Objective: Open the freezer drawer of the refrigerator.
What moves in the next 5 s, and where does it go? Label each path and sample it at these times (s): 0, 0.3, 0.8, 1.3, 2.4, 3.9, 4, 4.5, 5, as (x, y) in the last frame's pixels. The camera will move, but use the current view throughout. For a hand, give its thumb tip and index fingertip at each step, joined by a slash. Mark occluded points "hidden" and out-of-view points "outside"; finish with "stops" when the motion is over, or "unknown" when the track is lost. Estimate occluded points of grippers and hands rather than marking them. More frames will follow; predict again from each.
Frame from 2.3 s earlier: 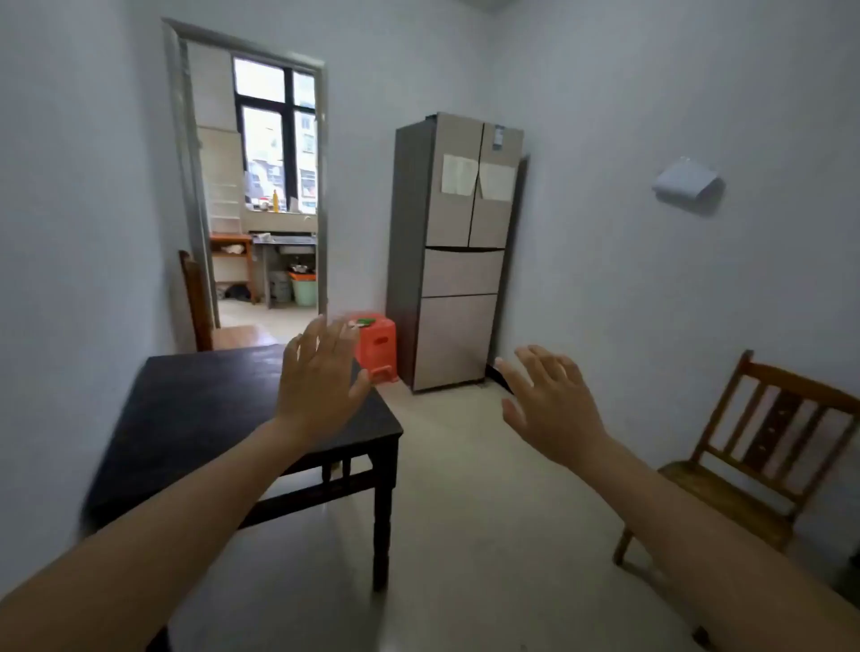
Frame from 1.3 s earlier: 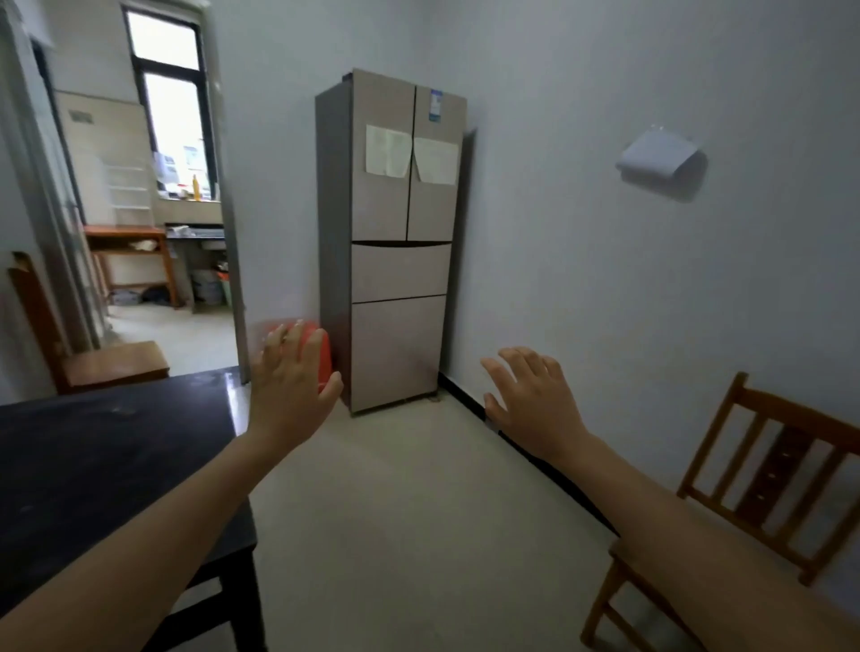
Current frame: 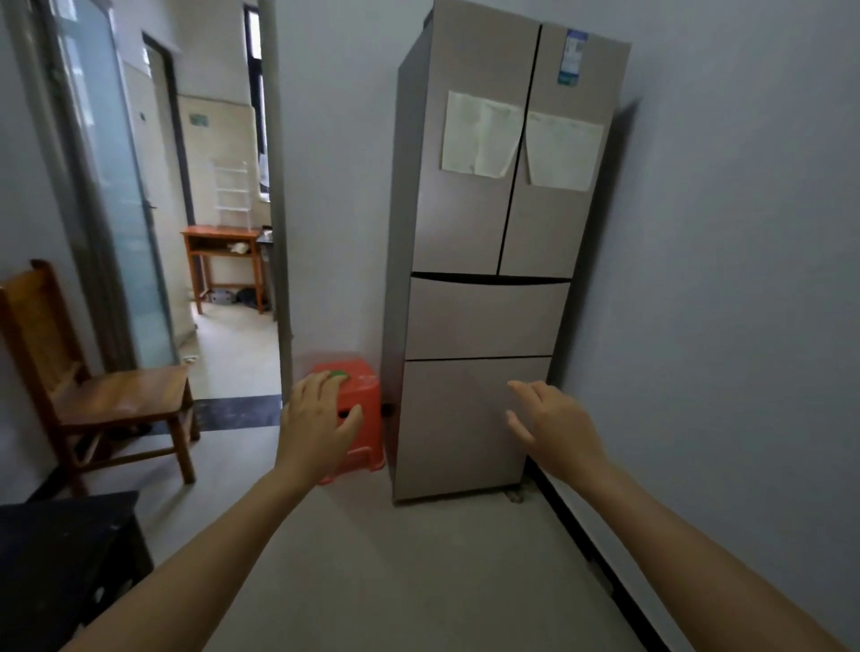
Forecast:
middle freezer door: (486, 319) (486, 319) (486, 319) (486, 319) (486, 319) (493, 315) (494, 312) (527, 331) (588, 356)
left hand: (359, 401)/(343, 381) (383, 371)/(373, 366) (410, 331)/(409, 329) (454, 318)/(451, 318) (403, 303)/(399, 302) (441, 279)/(449, 277) (447, 291)/(457, 286) (510, 309)/(518, 306) (580, 326)/(591, 311)
right hand: (509, 412)/(514, 393) (499, 375)/(504, 370) (503, 335)/(506, 327) (515, 322)/(512, 315) (441, 290)/(442, 277) (471, 302)/(459, 299) (477, 304)/(466, 303) (528, 314)/(530, 310) (606, 317)/(601, 315)

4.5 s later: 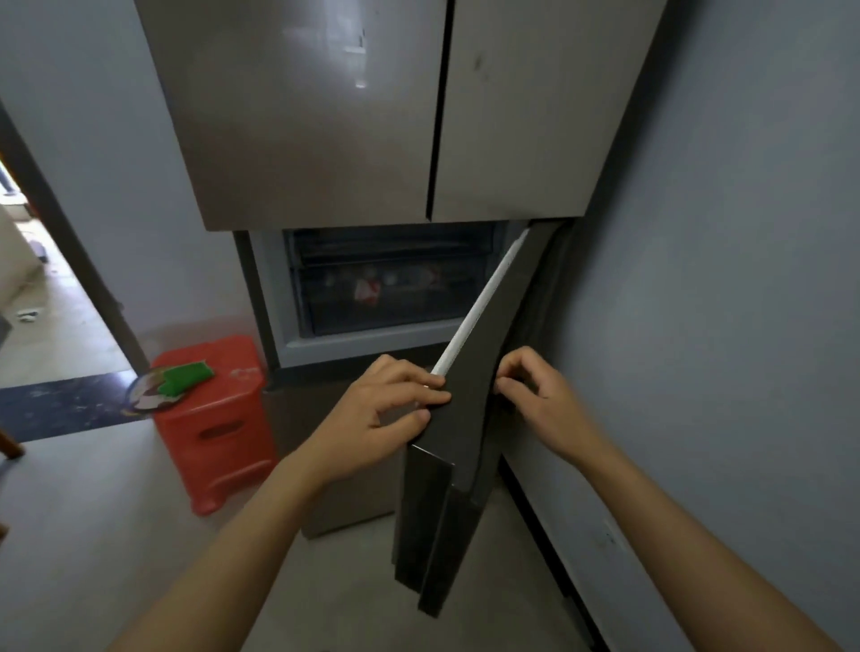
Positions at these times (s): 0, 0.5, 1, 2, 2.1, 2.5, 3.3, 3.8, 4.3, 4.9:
middle freezer door: (490, 370) (599, 410) (622, 402) (606, 349) stops
left hand: (430, 405)/(457, 385) (631, 419)/(664, 368) (708, 430)/(755, 371) (449, 402)/(424, 377) (423, 399)/(400, 382) (356, 361)/(356, 367) (323, 294)/(333, 288) (338, 266)/(343, 258) (340, 267)/(346, 262) (338, 258)/(346, 247)
right hand: (490, 379)/(493, 382) (723, 418)/(698, 398) (811, 439)/(836, 396) (664, 458)/(659, 416) (628, 451)/(620, 417) (521, 355)/(523, 325) (441, 287)/(435, 288) (449, 259)/(446, 258) (453, 254)/(450, 250) (455, 251)/(451, 249)

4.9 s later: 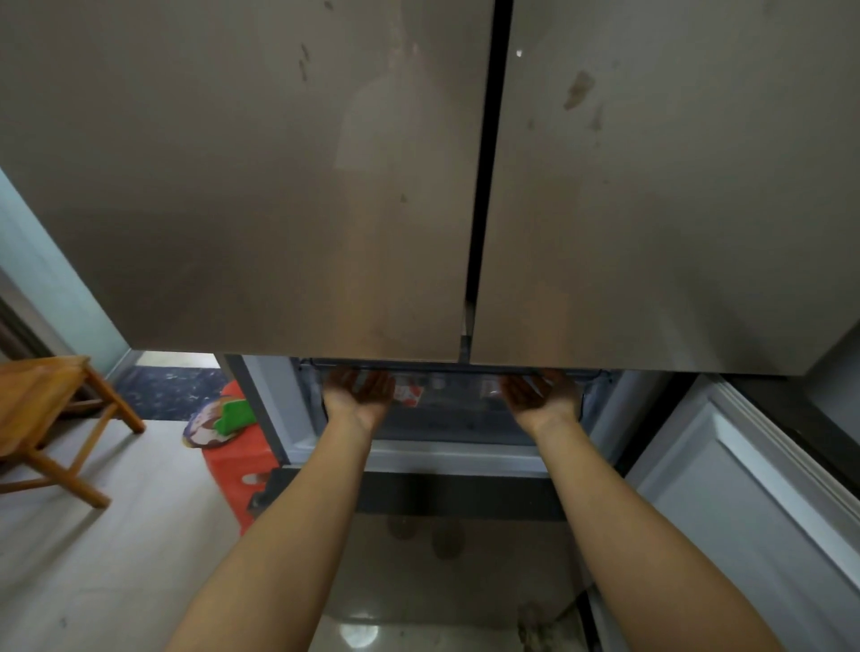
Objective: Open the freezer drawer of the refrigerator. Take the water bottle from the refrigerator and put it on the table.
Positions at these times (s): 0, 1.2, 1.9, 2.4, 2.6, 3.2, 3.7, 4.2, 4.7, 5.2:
clear plastic freezer drawer: (450, 405) (452, 411) (455, 449) (447, 503) (448, 517) stops
blue-label water bottle: hidden hidden (490, 502) (490, 502) (490, 502) (490, 502) (490, 502) (472, 510) stops
left hand: (354, 361)/(364, 349) (351, 389)/(352, 392) (339, 474)/(348, 457) (306, 588)/(305, 577) (300, 615)/(292, 609) (289, 627)/(290, 633) (252, 622)/(259, 588) (287, 552)/(278, 535) (289, 554)/(276, 561) (293, 556)/(279, 561)
right hand: (533, 367)/(525, 366) (539, 398)/(541, 396) (550, 507)/(559, 464) (559, 643)/(577, 597) outside/(584, 627) outside (573, 566)/(563, 580) (481, 527)/(486, 497) (471, 538)/(461, 485) (463, 537)/(450, 488)

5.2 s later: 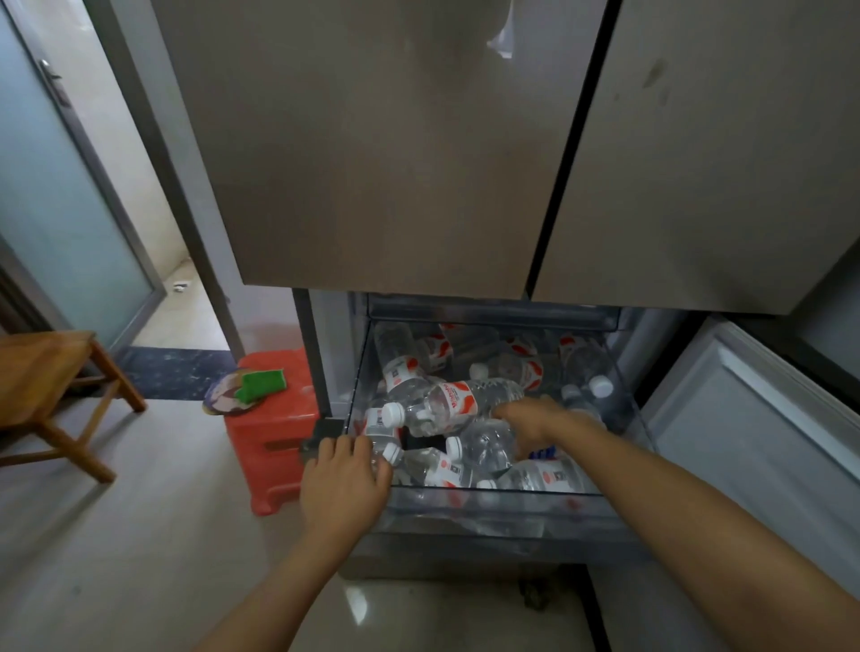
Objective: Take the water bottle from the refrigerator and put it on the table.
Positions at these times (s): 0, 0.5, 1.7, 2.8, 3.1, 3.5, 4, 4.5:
blue-label water bottle: (511, 441) (587, 413) (608, 415) (610, 418) (613, 417) (607, 418) (563, 384) (405, 466)
red-label water bottle: (454, 403) (454, 403) (456, 401) (487, 421) (487, 421) (472, 429) (375, 402) (196, 578)
left hand: (379, 463)/(361, 471) (379, 461)/(365, 471) (421, 391)/(403, 401) (505, 385)/(472, 364) (519, 413)/(459, 358) (478, 413)/(427, 379) (365, 364)/(297, 337) (118, 498)/(104, 496)
right hand: (509, 458)/(493, 423) (551, 436)/(584, 399) (594, 423)/(648, 399) (592, 422)/(647, 399) (592, 423)/(646, 399) (581, 432)/(628, 396) (532, 384)/(587, 324) (380, 476)/(399, 400)

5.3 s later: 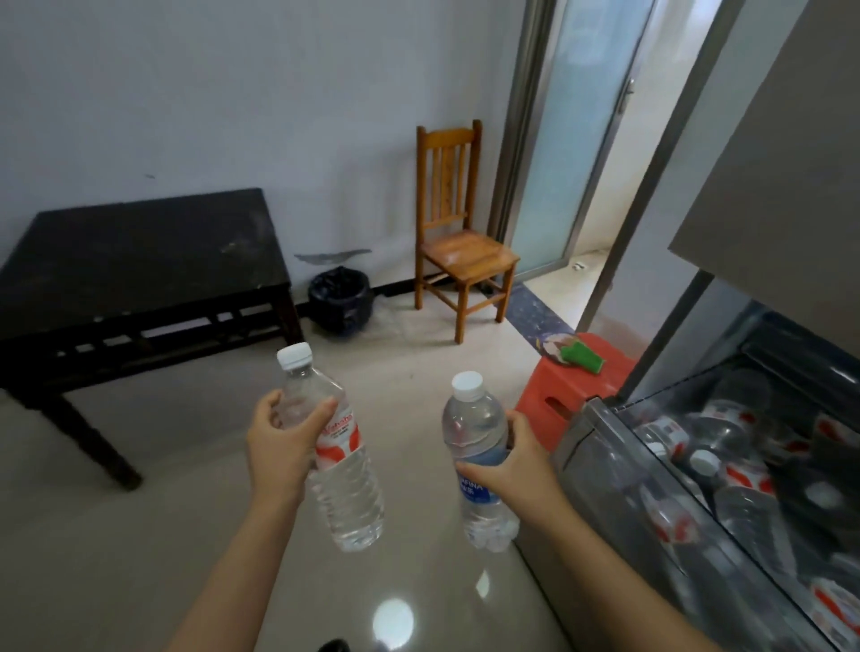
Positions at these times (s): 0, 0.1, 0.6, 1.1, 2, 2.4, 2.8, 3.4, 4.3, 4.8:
blue-label water bottle: (480, 464) (438, 449) (97, 522) outside outside outside outside outside outside (10, 201)
red-label water bottle: (332, 450) (284, 459) outside outside outside outside outside outside outside outside
left hand: (333, 400)/(299, 387) (282, 407)/(243, 396) outside outside outside outside outside outside outside outside
right hand: (455, 466)/(483, 420) (413, 456)/(440, 407) (48, 545)/(91, 470) outside outside outside outside outside outside outside/(33, 187)

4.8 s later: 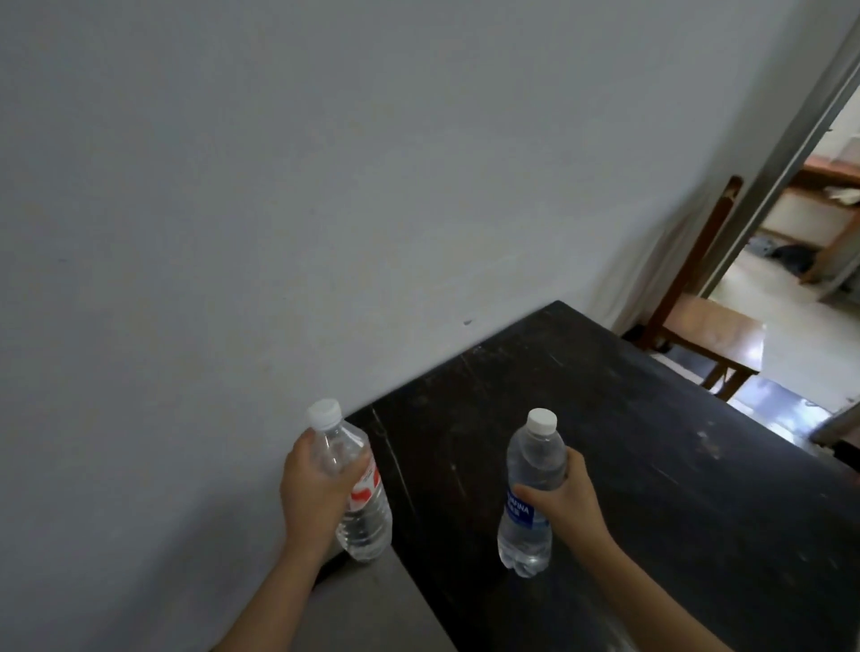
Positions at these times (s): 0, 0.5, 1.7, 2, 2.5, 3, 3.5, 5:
blue-label water bottle: (532, 495) (520, 425) (449, 336) (452, 341) (451, 341) (451, 341) (451, 341) hidden
red-label water bottle: (351, 484) (397, 395) (411, 357) (411, 353) (410, 354) (409, 362) (409, 362) hidden
left hand: (370, 452)/(335, 432) (418, 379)/(390, 362) (435, 361)/(399, 339) (436, 358)/(399, 339) (431, 382)/(388, 339) (410, 411)/(390, 382) (452, 457)/(443, 411) unknown
right hand: (513, 493)/(543, 447) (503, 422)/(531, 388) (440, 340)/(459, 315) (447, 346)/(466, 319) (489, 382)/(512, 353) (522, 427)/(531, 389) (576, 503)/(592, 456) unknown

